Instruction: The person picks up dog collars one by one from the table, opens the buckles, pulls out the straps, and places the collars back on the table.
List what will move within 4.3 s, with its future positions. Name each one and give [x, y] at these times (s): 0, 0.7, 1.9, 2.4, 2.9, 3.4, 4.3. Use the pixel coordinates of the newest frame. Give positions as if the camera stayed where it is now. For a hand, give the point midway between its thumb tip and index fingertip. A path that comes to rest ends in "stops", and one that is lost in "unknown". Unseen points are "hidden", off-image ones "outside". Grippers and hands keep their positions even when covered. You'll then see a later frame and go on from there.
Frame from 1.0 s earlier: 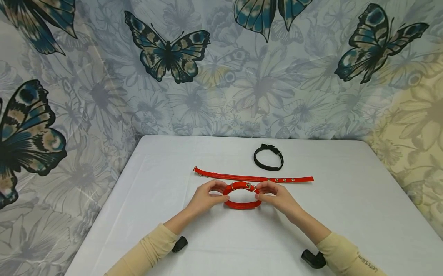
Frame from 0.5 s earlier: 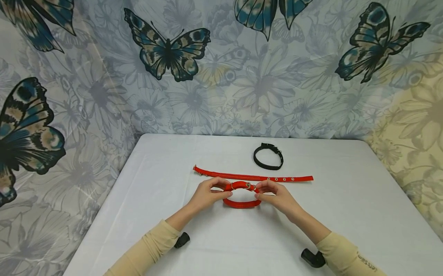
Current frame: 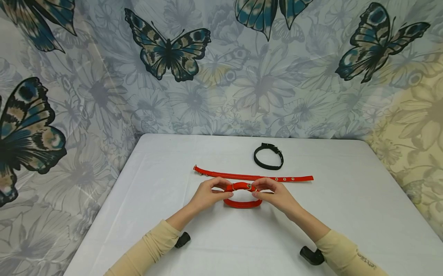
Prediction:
red dog collar: [242, 205] [242, 204] [243, 205] [243, 205] [243, 205] [243, 211] [241, 220]
right hand: [258, 190] [257, 191] [251, 191] [252, 189] [249, 191] [250, 186] [256, 176]

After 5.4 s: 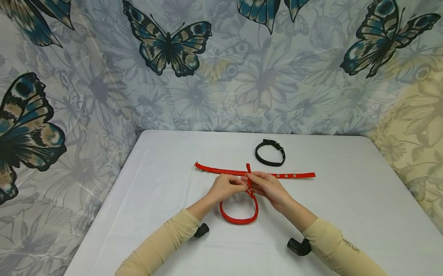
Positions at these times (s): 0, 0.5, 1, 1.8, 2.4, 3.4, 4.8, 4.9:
red dog collar: [239, 221] [239, 221] [239, 221] [243, 222] [244, 225] [245, 223] [247, 226] [247, 226]
left hand: [253, 189] [252, 187] [247, 184] [241, 186] [241, 191] stops
right hand: [253, 176] [253, 176] [254, 188] stops

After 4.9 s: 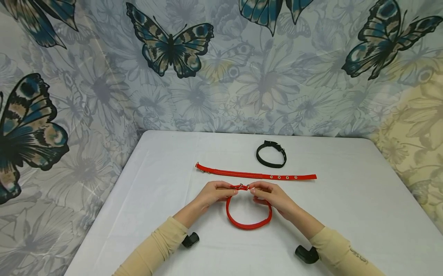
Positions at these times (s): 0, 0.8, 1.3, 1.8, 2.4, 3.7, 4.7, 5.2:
red dog collar: [248, 227] [250, 227] [251, 228] [251, 228] [251, 228] [254, 219] [258, 193] [257, 193]
left hand: [241, 191] [243, 191] [242, 191] [243, 191] [243, 191] [226, 185] [211, 184] [205, 185]
right hand: [255, 190] [254, 189] [255, 188] [253, 188] [253, 188] [283, 178] [312, 184] [316, 194]

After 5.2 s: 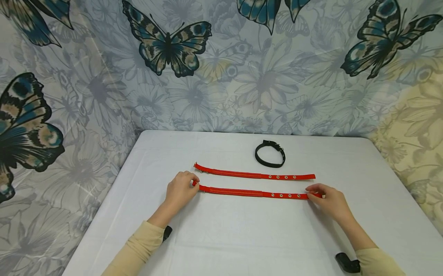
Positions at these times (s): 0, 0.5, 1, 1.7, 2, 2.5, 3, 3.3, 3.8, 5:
black dog collar: [270, 165] [270, 165] [270, 165] [270, 165] [270, 165] [271, 166] [265, 165] [260, 170] [249, 182] [241, 208]
left hand: [204, 185] [203, 186] [217, 183] [264, 166] [266, 154] [266, 153] [259, 152] [252, 154] [241, 166] [231, 191]
right hand: [314, 194] [315, 200] [311, 189] [300, 162] [299, 159] [294, 160] [287, 157] [281, 158] [271, 164] [264, 192]

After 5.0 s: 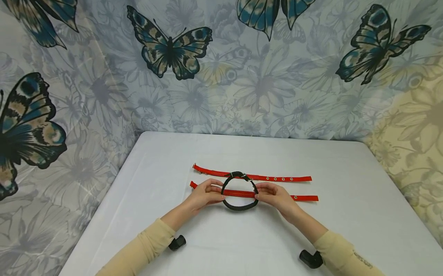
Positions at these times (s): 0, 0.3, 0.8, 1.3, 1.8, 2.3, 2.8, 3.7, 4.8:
left hand: [230, 192] [229, 196] [229, 201] [228, 206] [229, 208] [230, 206] [230, 205] [232, 203] [235, 203]
right hand: [261, 192] [261, 196] [261, 203] [262, 207] [260, 213] [260, 215] [260, 211] [260, 207] [257, 202]

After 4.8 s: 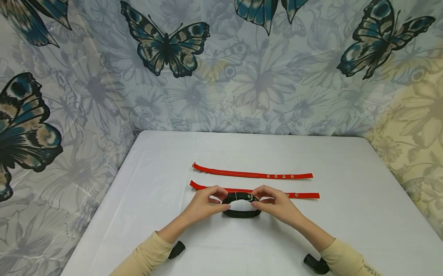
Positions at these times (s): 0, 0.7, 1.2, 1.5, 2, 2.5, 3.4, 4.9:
black dog collar: [241, 214] [241, 215] [242, 215] [242, 215] [242, 215] [242, 215] [241, 227] [235, 235]
left hand: [235, 202] [243, 202] [245, 204] [248, 203] [245, 202] [244, 200] [245, 197] [250, 199]
right hand: [258, 201] [256, 202] [250, 204] [250, 204] [251, 202] [254, 197] [256, 185] [251, 188]

